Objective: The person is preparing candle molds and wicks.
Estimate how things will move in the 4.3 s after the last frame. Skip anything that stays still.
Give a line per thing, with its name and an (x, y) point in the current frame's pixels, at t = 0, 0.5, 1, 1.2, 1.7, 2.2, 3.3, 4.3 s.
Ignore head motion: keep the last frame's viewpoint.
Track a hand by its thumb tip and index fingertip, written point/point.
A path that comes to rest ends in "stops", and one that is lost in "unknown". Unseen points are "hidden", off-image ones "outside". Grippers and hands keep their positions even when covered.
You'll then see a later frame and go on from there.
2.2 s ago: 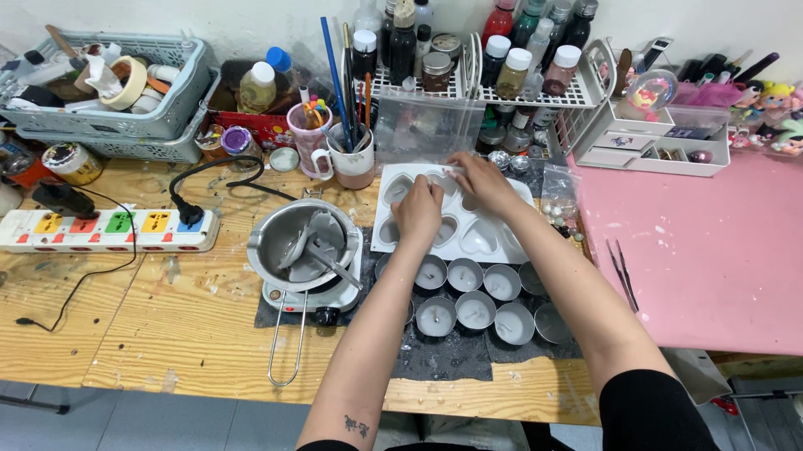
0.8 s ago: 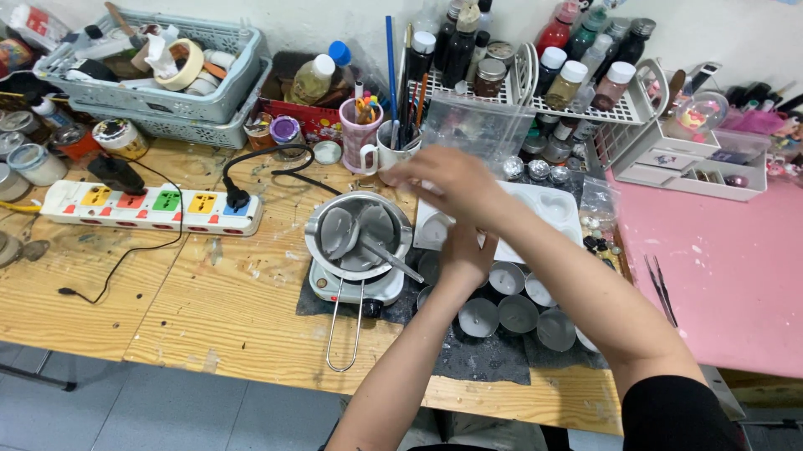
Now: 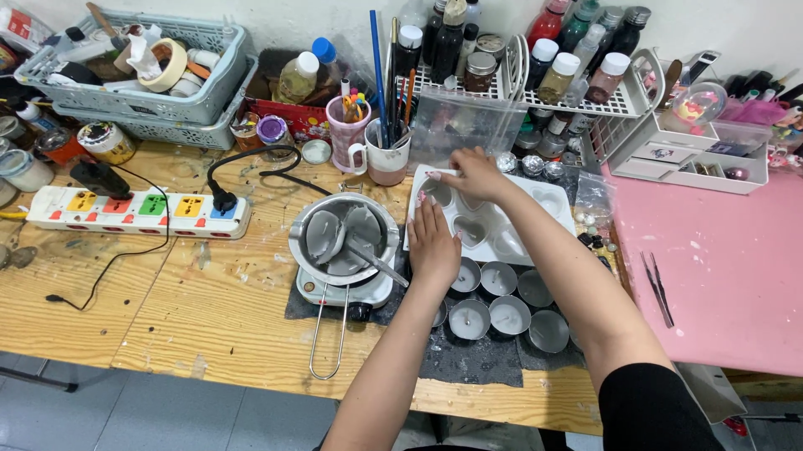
white silicone heart mold: (489, 215) (488, 225) (499, 226) (502, 229) (506, 231) (507, 231) (512, 228) (516, 232)
gray wax heart: (438, 190) (452, 191) (466, 192) (468, 194) (466, 191) (459, 195) (450, 199) (507, 258)
left hand: (459, 235)/(432, 200) (466, 220)/(440, 175) (477, 223)/(451, 171) (477, 224)/(452, 166) (479, 199)/(453, 169) (460, 205)/(442, 177) (466, 221)/(420, 187) (500, 246)/(509, 240)
right hand: (439, 179)/(456, 171) (452, 181)/(468, 177) (471, 177)/(486, 175) (474, 178)/(487, 176) (477, 175)/(490, 163) (470, 181)/(480, 158) (453, 192)/(455, 191) (524, 253)/(508, 260)

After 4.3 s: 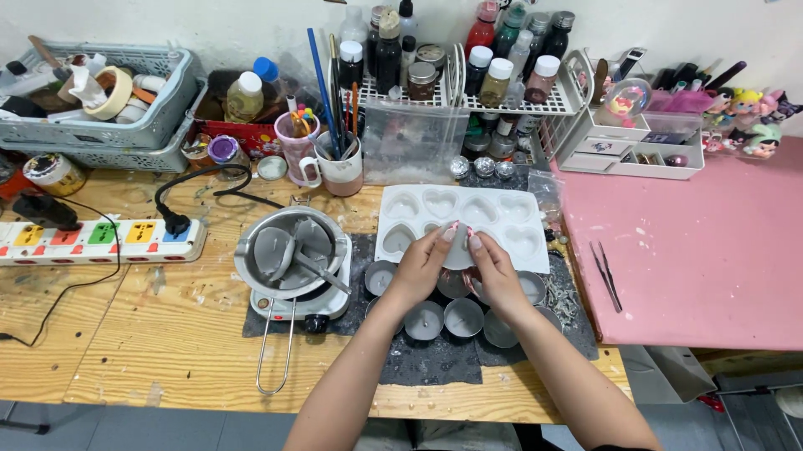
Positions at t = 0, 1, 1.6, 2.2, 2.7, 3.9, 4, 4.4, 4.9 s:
gray wax heart: (458, 248) (463, 242) (458, 255) (460, 259) (469, 261) (474, 269) (472, 269) (471, 270) (476, 286)
left hand: (449, 237)/(460, 232) (444, 233)/(453, 242) (450, 242)/(465, 253) (454, 243)/(461, 262) (465, 241)/(452, 245) (482, 295)/(459, 278) (481, 295)/(466, 276) (484, 290)/(486, 300) (490, 307)/(469, 341)
right hand: (473, 242)/(461, 250) (499, 253)/(485, 228) (480, 250)/(463, 250) (469, 259)/(458, 257) (478, 260)/(476, 268) (475, 282)/(466, 238) (481, 274)/(459, 251) (487, 259)/(482, 267) (471, 283)/(470, 292)

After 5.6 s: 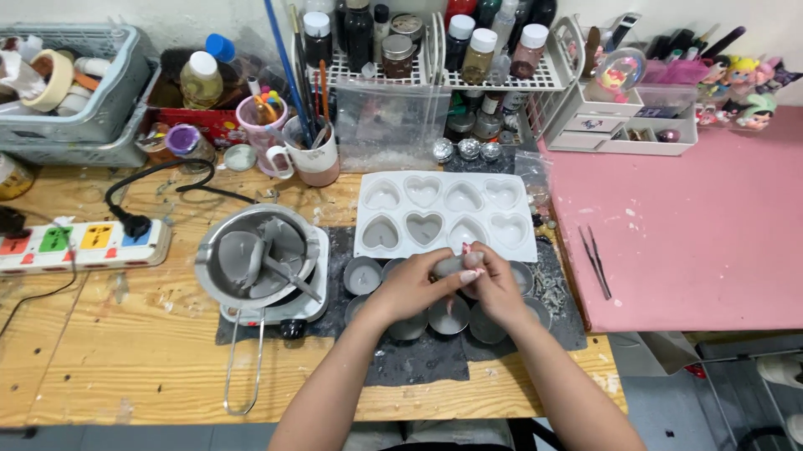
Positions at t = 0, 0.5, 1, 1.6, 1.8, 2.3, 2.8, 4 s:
gray wax heart: (453, 266) (458, 274) (453, 278) (470, 274) (470, 279) (473, 269) (478, 260) (285, 243)
left hand: (469, 276)/(460, 275) (456, 259)/(459, 275) (448, 253)/(469, 262) (474, 276)/(463, 277) (470, 275)/(474, 278) (485, 283)/(469, 272) (473, 275)/(463, 243) (444, 246)/(437, 219)
right hand: (471, 257)/(464, 268) (471, 259)/(454, 254) (469, 261)/(456, 261) (484, 253)/(465, 261) (485, 258)/(468, 260) (497, 232)/(478, 249) (502, 237)/(483, 239) (296, 252)/(270, 244)

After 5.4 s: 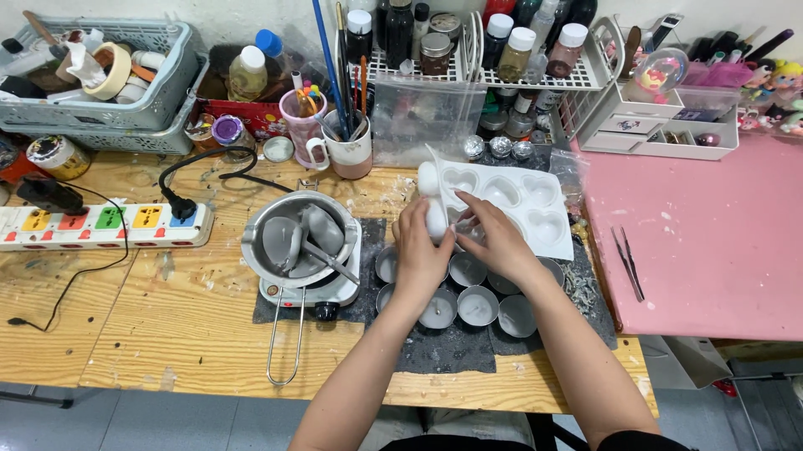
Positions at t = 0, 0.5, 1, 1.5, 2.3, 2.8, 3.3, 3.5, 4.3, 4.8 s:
white silicone heart mold: (493, 209) (495, 207) (498, 207) (496, 207) (507, 202) (510, 195) (508, 201) (500, 205) (487, 204) (487, 204)
gray wax heart: hidden (445, 219) (446, 227) (441, 219) (447, 223) (457, 219) (468, 216) (486, 205) (475, 243) (476, 253)
left hand: (452, 230)/(424, 200) (435, 223)/(415, 206) (429, 214)/(428, 210) (419, 210)/(431, 207) (435, 213)/(431, 200) (442, 216)/(435, 196) (442, 227)/(421, 210) (444, 224)/(417, 199) (485, 243)/(486, 251) (473, 234)/(479, 261)
right hand: (456, 240)/(456, 191) (451, 241)/(450, 198) (442, 255)/(448, 194) (435, 264)/(446, 188) (451, 219)/(452, 225) (457, 208)/(455, 210) (477, 195)/(476, 205) (506, 184)/(492, 192) (505, 235)/(478, 241) (495, 242)/(481, 242)

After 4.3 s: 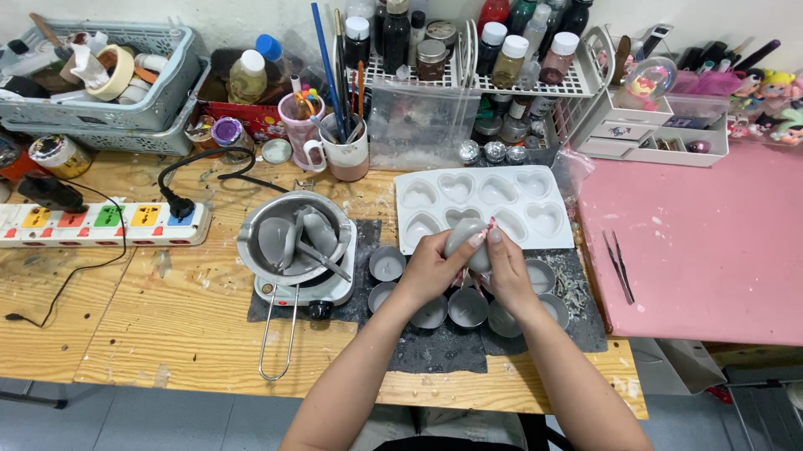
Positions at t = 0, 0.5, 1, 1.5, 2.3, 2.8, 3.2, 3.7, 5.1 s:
gray wax heart: (468, 242) (468, 252) (473, 247) (471, 257) (466, 268) (460, 266) (457, 272) (454, 276) (452, 269)
left hand: (477, 241)/(478, 249) (465, 232)/(471, 259) (478, 242)/(456, 240) (480, 243)/(464, 253) (468, 245)/(470, 261) (468, 239)/(464, 243) (474, 243)/(465, 249) (469, 252)/(459, 262) (453, 239)/(444, 268)
right hand: (497, 233)/(471, 240) (487, 240)/(474, 241) (491, 234)/(479, 228) (488, 235)/(479, 238) (478, 234)/(465, 235) (476, 235)/(477, 238) (484, 237)/(477, 246) (482, 245)/(475, 246) (477, 253)/(478, 242)

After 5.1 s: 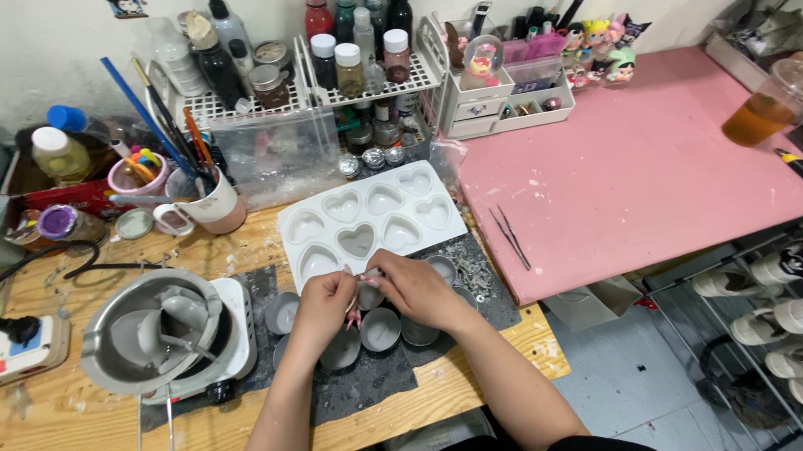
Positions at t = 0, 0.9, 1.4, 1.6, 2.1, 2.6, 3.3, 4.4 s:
gray wax heart: (368, 294) (375, 290) (382, 287) (398, 279) (373, 263) (216, 301) (180, 317) hidden
left hand: (352, 270)/(353, 302) (355, 272)/(358, 286) (358, 268)/(367, 287) (331, 260)/(347, 274) (345, 261)/(346, 252) (336, 279)/(345, 258) (340, 262)/(345, 264) (315, 260)/(303, 253)
right hand: (374, 281)/(373, 269) (372, 276)/(369, 267) (377, 271)/(375, 269) (389, 257)/(386, 261) (385, 267)/(380, 255) (214, 321)/(204, 300) (342, 256)/(346, 243) (467, 236)/(484, 257)

